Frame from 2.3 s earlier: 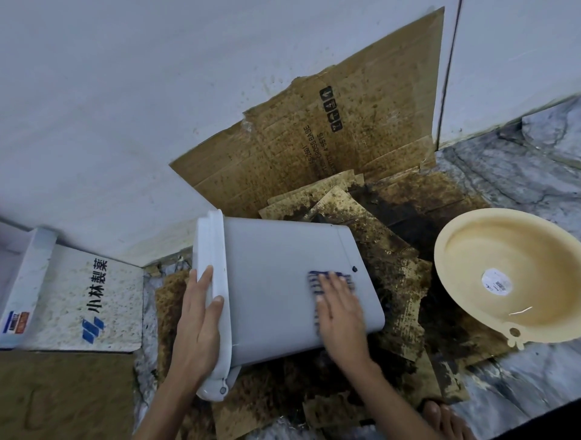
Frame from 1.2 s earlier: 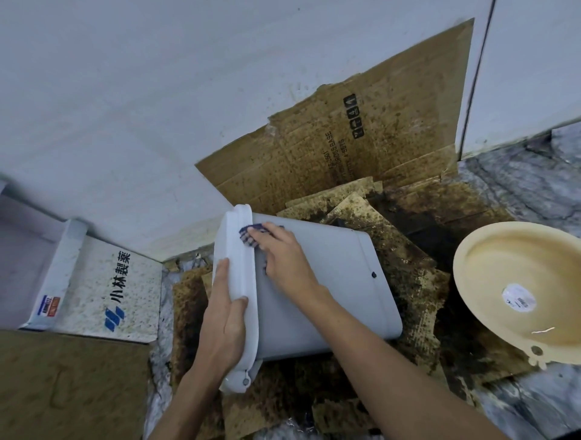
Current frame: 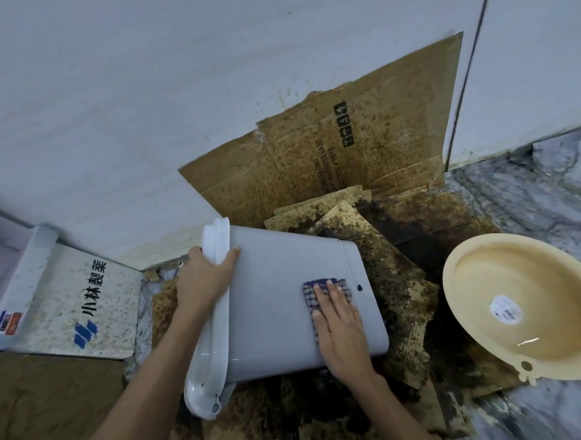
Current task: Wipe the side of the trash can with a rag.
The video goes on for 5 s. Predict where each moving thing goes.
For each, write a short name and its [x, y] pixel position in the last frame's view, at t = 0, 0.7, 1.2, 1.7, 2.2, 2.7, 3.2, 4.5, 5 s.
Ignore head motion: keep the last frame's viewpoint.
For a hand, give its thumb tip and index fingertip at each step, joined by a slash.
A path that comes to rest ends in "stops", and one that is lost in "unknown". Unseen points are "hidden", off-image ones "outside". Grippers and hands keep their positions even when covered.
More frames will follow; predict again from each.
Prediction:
light gray pedal trash can: [283, 308] [281, 339] [292, 296] [294, 306] [303, 308] [301, 308] [298, 313] [300, 310] [302, 311]
checkered rag: [325, 295] [364, 257] [403, 254] [402, 285] [244, 259] [268, 264] [327, 232] [359, 277] [393, 285]
left hand: [235, 246]/[205, 254] [214, 311]/[195, 298] [233, 326]/[193, 289] [215, 286]/[194, 264] [205, 279]/[201, 250] [214, 281]/[203, 251] [211, 288]/[200, 256] [222, 272]/[193, 250] [221, 279]/[193, 255]
right hand: [320, 313]/[317, 286] [366, 259]/[368, 245] [410, 251]/[408, 237] [409, 291]/[411, 267] [243, 272]/[243, 239] [256, 287]/[253, 254] [330, 238]/[331, 225] [359, 288]/[356, 265] [390, 304]/[390, 281]

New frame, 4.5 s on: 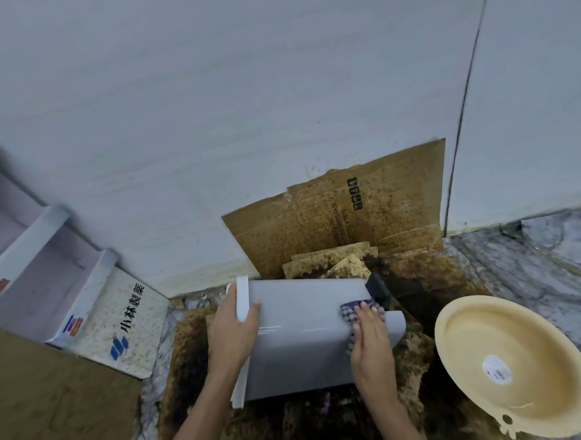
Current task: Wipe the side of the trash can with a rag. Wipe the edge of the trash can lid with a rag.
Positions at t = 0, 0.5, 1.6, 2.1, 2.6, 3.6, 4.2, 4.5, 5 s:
light gray pedal trash can: [309, 336] [311, 336] [312, 340] [308, 345] [314, 338] [321, 305] [306, 316] [311, 319] [310, 314]
checkered rag: [358, 316] [384, 325] [271, 261] [262, 276] [288, 264] [371, 303] [338, 319] [332, 266] [325, 244]
left hand: [255, 297]/[234, 279] [253, 303]/[234, 283] [282, 299]/[272, 274] [258, 327]/[233, 351] [288, 313]/[250, 328] [319, 324]/[295, 271] [330, 356]/[286, 305] [331, 350]/[287, 299] [329, 347]/[286, 295]
right hand: [357, 324]/[356, 307] [381, 341]/[383, 322] [272, 261]/[267, 265] [260, 280]/[262, 285] [284, 264]/[279, 270] [361, 308]/[364, 281] [338, 338]/[337, 300] [329, 273]/[327, 266] [324, 248]/[322, 240]

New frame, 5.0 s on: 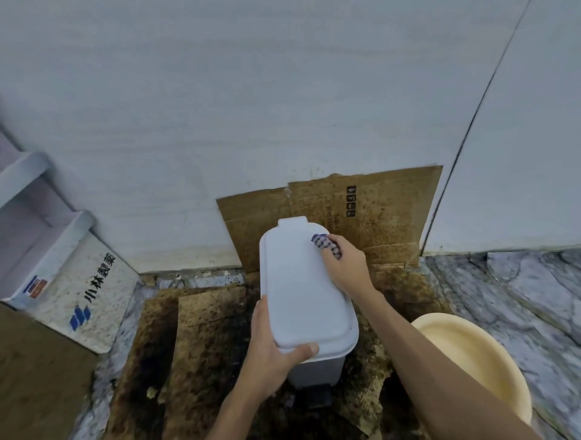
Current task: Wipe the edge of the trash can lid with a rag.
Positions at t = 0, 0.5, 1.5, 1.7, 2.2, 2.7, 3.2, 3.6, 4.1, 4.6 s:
checkered rag: [326, 244] [354, 326] [341, 377] [371, 353] [361, 313] [333, 266] [330, 268] [328, 260] [320, 239] [338, 275]
left hand: [322, 342]/[284, 287] [325, 351]/[297, 294] [285, 340]/[266, 323] [289, 347]/[264, 325] [297, 357]/[273, 323] [301, 353]/[268, 315] [303, 358]/[272, 312] [303, 358]/[275, 311] [302, 359]/[275, 308] [303, 363]/[281, 310]
right hand: [324, 247]/[323, 239] [354, 336]/[352, 309] [349, 364]/[338, 351] [379, 338]/[363, 328] [360, 296]/[353, 304] [334, 268]/[330, 256] [324, 272]/[328, 254] [321, 253]/[324, 252] [312, 234]/[319, 231] [330, 277]/[332, 270]

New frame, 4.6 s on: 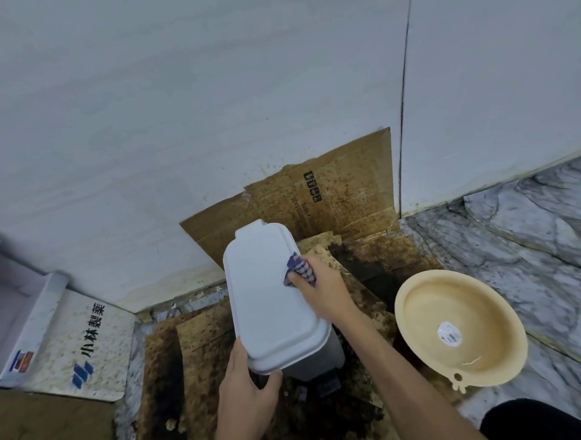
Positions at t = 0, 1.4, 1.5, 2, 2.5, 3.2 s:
checkered rag: [300, 270] [267, 425] [278, 425] outside outside [462, 375]
left hand: [281, 367]/[251, 321] [254, 426]/[266, 388] [267, 423]/[274, 381] outside/[403, 397] outside/[442, 389] [447, 380]/[440, 348]
right hand: [291, 275]/[293, 267] outside/[288, 379] outside/[300, 376] outside/[458, 439] outside/[496, 413] [489, 394]/[478, 366]

